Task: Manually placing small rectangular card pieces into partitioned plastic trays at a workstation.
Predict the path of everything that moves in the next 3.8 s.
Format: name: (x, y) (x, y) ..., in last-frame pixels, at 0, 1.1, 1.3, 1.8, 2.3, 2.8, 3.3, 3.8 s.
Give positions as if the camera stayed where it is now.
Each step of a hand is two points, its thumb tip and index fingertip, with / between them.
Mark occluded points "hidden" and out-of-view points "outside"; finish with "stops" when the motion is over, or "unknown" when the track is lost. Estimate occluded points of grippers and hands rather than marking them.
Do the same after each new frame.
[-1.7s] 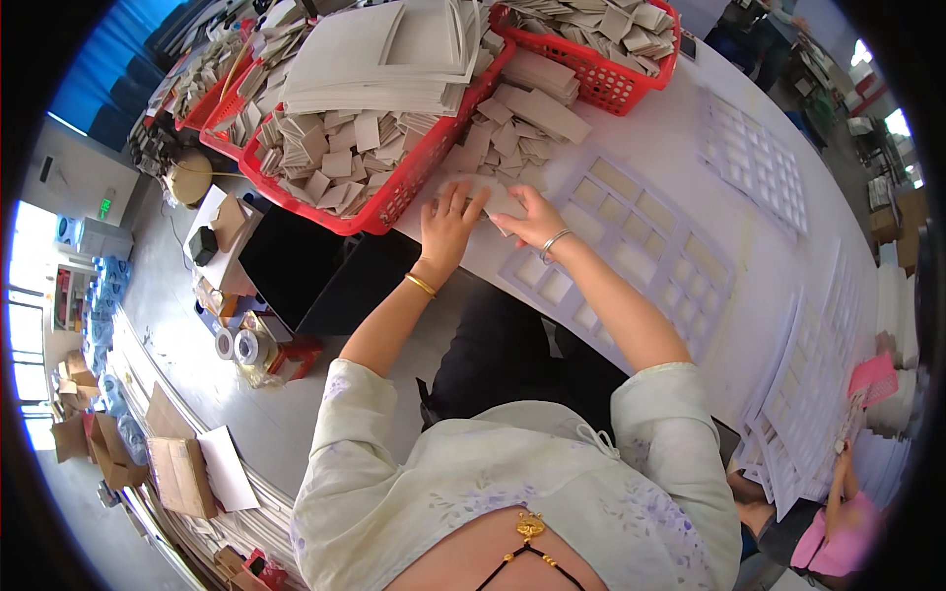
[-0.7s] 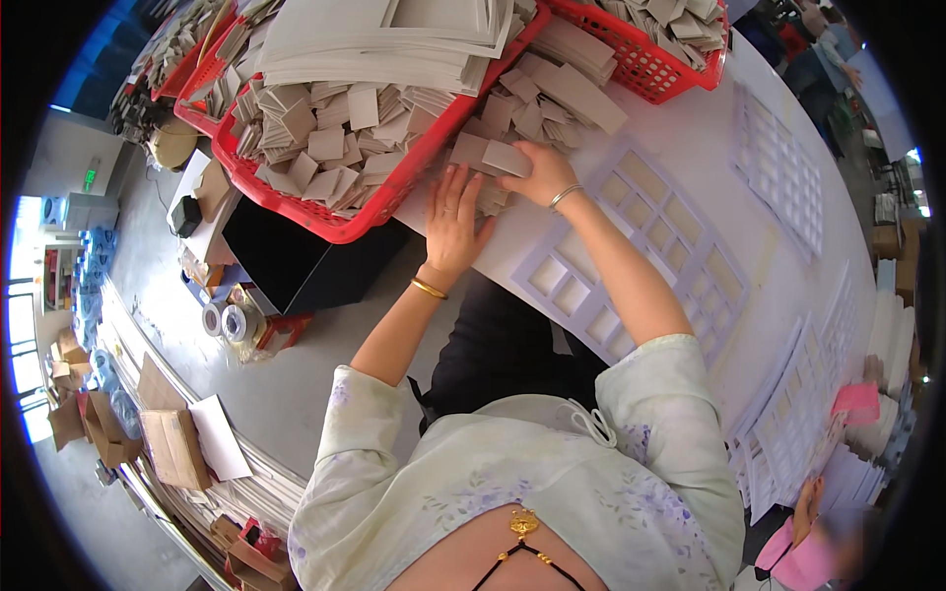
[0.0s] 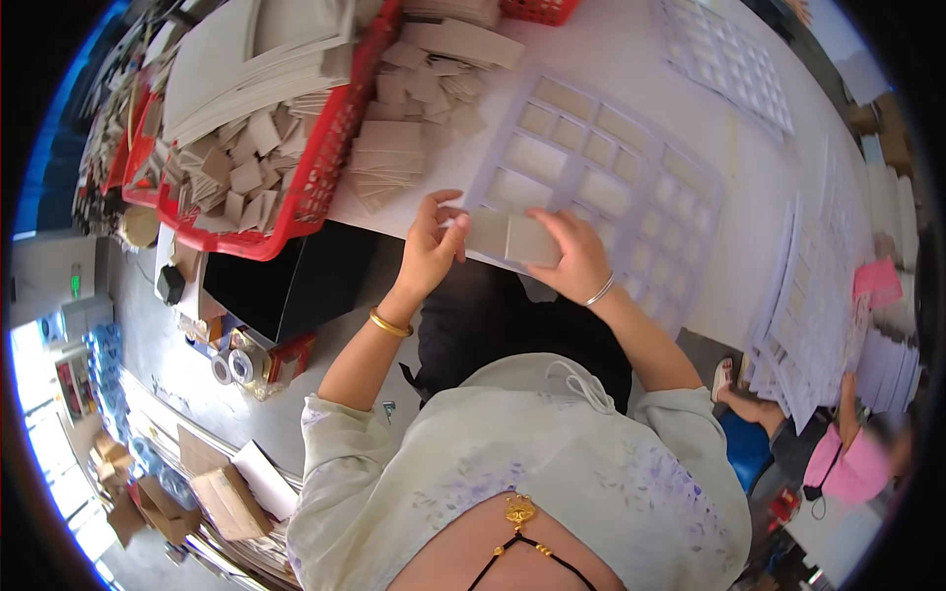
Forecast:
rectangular grey card: (532, 241) (585, 146) (552, 154) (530, 158) stops
rectangular grey card: (486, 233) (520, 195) stops
small grey card: hidden hidden hidden hidden (466, 122) (465, 114) (563, 187) (521, 240)
small grey card: hidden hidden hidden hidden hidden hidden (432, 60) (485, 225)
left hand: (466, 221)/(460, 201) (502, 186)/(502, 164) (492, 185)/(492, 167) (490, 197)/(498, 186) (479, 180)/(485, 169) (442, 88)/(442, 76) (445, 62)/(440, 56) (478, 214)/(486, 209)
right hand: (527, 255)/(535, 208) (609, 164)/(614, 148) (578, 157)/(576, 147) (556, 156)/(553, 149) (502, 136)/(510, 129) (473, 132)/(486, 121) (573, 187)/(577, 182) (531, 230)/(531, 220)

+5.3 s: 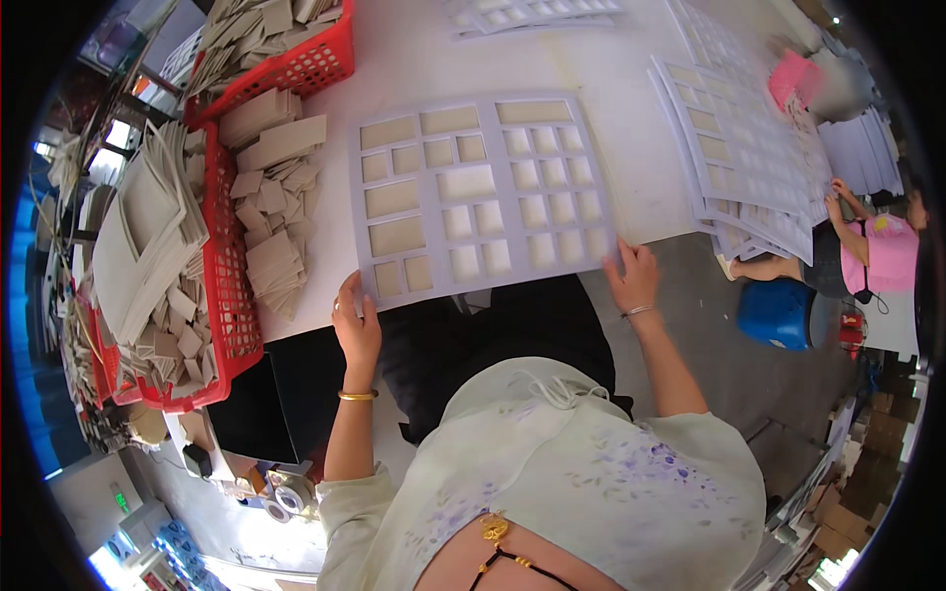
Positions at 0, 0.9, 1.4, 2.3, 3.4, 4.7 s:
lavender partitioned tray: (476, 195) (752, 162) (743, 152) stops
lavender partitioned tray: (535, 9) (535, 9) (535, 9) (522, 14) (468, 190) (471, 189)
lavender partitioned tray: hidden outside outside (508, 15) (445, 212) (462, 210)
long grey card: (293, 137) (293, 137) (293, 137) (293, 137) (293, 137) (520, 92)
left hand: (368, 300)/(357, 275) (422, 301)/(418, 269) (440, 163)/(431, 132) (429, 67)/(406, 53) (374, 307)/(343, 293) (378, 289)/(340, 263)
right hand: (607, 258)/(622, 238) (835, 196)/(825, 190) (665, 46)/(675, 45) (603, 57)/(620, 62) (541, 167)/(546, 155) (564, 93)/(542, 74)

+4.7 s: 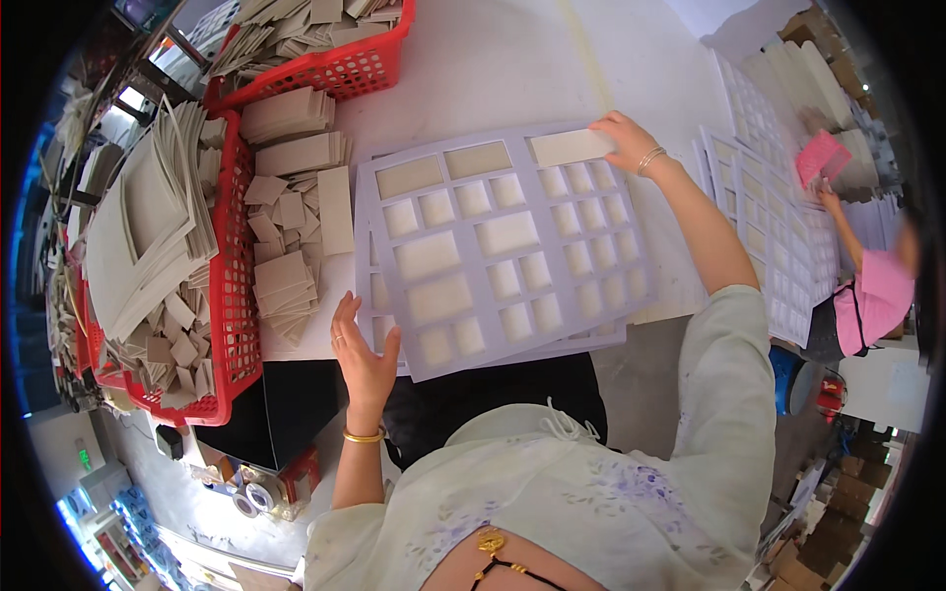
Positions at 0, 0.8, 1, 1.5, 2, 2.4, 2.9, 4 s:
left hand: (393, 331)/(358, 301) (390, 348)/(357, 321) (389, 348)/(357, 319) (333, 354)/(313, 342) (213, 382)/(198, 365) (210, 372)/(200, 358) (191, 361)/(187, 359) (213, 364)/(205, 354)
right hand: (610, 153)/(592, 128) (598, 146)/(581, 135) (591, 155)/(575, 154) (528, 137)/(512, 123) (230, 305)/(222, 309) (220, 361)/(213, 349) (207, 365)/(206, 354) (307, 241)/(310, 235)

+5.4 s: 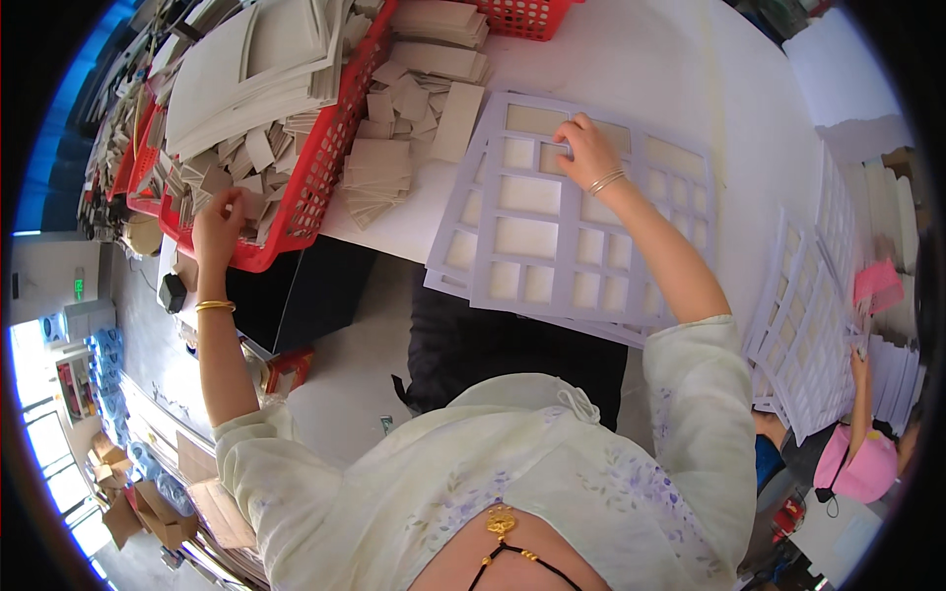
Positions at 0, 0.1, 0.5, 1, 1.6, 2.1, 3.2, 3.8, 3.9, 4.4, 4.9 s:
small grey card: (250, 202) (232, 193) (197, 200) (206, 193) (202, 186) (513, 147) (522, 152) hidden hidden hidden hidden
small grey card: hidden hidden hidden hidden (270, 145) (589, 130) (623, 172) (607, 170) (604, 164) (592, 155) (588, 162)
small grey card: hidden hidden hidden hidden (278, 136) (598, 122) (628, 166) (612, 164) (612, 166) (656, 139) (645, 142)
left hand: (237, 200)/(237, 194) (223, 193)/(221, 184) (213, 189)/(198, 179) (217, 191)/(203, 178) (205, 195)/(187, 185) (494, 134)/(498, 125) (498, 143)/(505, 136) (560, 143)/(565, 142) (593, 141)/(595, 151) (575, 136)/(574, 142) (577, 147)/(576, 147)
right hand: (562, 150)/(564, 148) (562, 153)/(565, 153) (324, 155)/(319, 144) (287, 186)/(285, 184) (304, 137)/(302, 127) (611, 126)/(605, 111) (642, 170)/(638, 162) (629, 164)/(624, 154) (622, 165)/(616, 154) (665, 143)/(665, 132) (659, 148)/(666, 135)

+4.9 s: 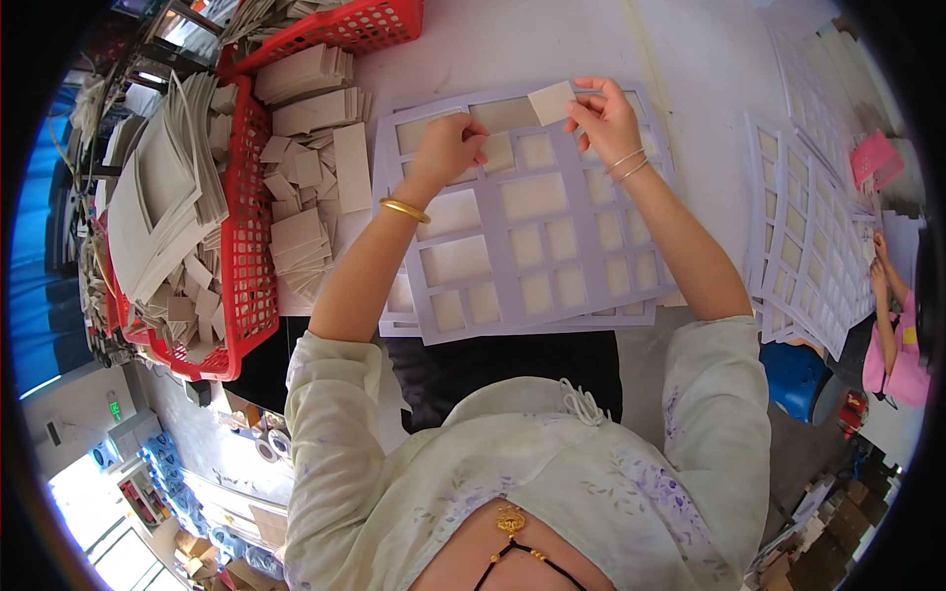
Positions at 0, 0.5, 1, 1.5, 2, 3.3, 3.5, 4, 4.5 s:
small grey card: (551, 103) (545, 123) (539, 147) (540, 148) hidden hidden hidden hidden (534, 150)
rectangular grey card: hidden hidden hidden hidden hidden (410, 135) (485, 152) (498, 179) (453, 207)
rectangular grey card: hidden hidden (296, 233) (296, 233) (296, 233) (309, 236) (315, 235) (456, 260) (453, 261)
left hand: (482, 138)/(483, 138) (483, 148)/(484, 143) (475, 190)/(488, 182) (374, 291)/(383, 281) (291, 319)/(293, 310) (310, 256)/(294, 242) (318, 259)/(299, 241) (442, 280)/(438, 258) (437, 294)/(432, 275)
right hand: (568, 104)/(573, 85) (557, 111)/(554, 105) (543, 135)/(540, 133) (543, 146)/(547, 147) (554, 143)/(554, 148) (426, 153)/(432, 133) (505, 164)/(510, 149) (527, 178)/(521, 156) (475, 193)/(475, 181)

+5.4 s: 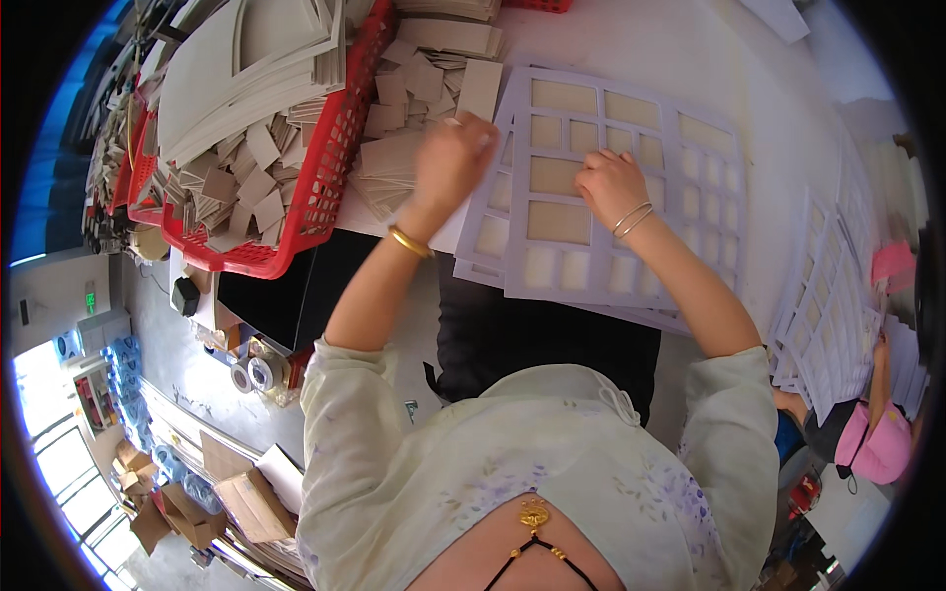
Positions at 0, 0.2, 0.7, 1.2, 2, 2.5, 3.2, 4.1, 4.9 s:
lavender partitioned tray: (625, 195) (625, 195) (625, 195) (625, 195) (625, 195) (625, 195) (625, 195) (628, 198) (817, 305)
small grey card: hidden hidden (442, 82) (548, 215) (537, 266) stops
small grey card: hidden hidden (444, 86) (556, 213) (570, 269) stops
left hand: (488, 150)/(492, 132) (427, 91)/(435, 70) (443, 106)/(443, 75) (553, 239)/(544, 179) (528, 290)/(539, 254) (532, 294)/(543, 258) (534, 300)/(545, 274) (502, 270)/(487, 220) (481, 258)/(475, 219)
right hand: (586, 189)/(585, 193) (585, 186)/(585, 189) (583, 188)/(582, 188) (557, 218)/(560, 192) (579, 257)/(578, 252) (577, 263)/(577, 251) (576, 291)/(571, 279) (750, 292)/(743, 281) (854, 352)/(854, 366)

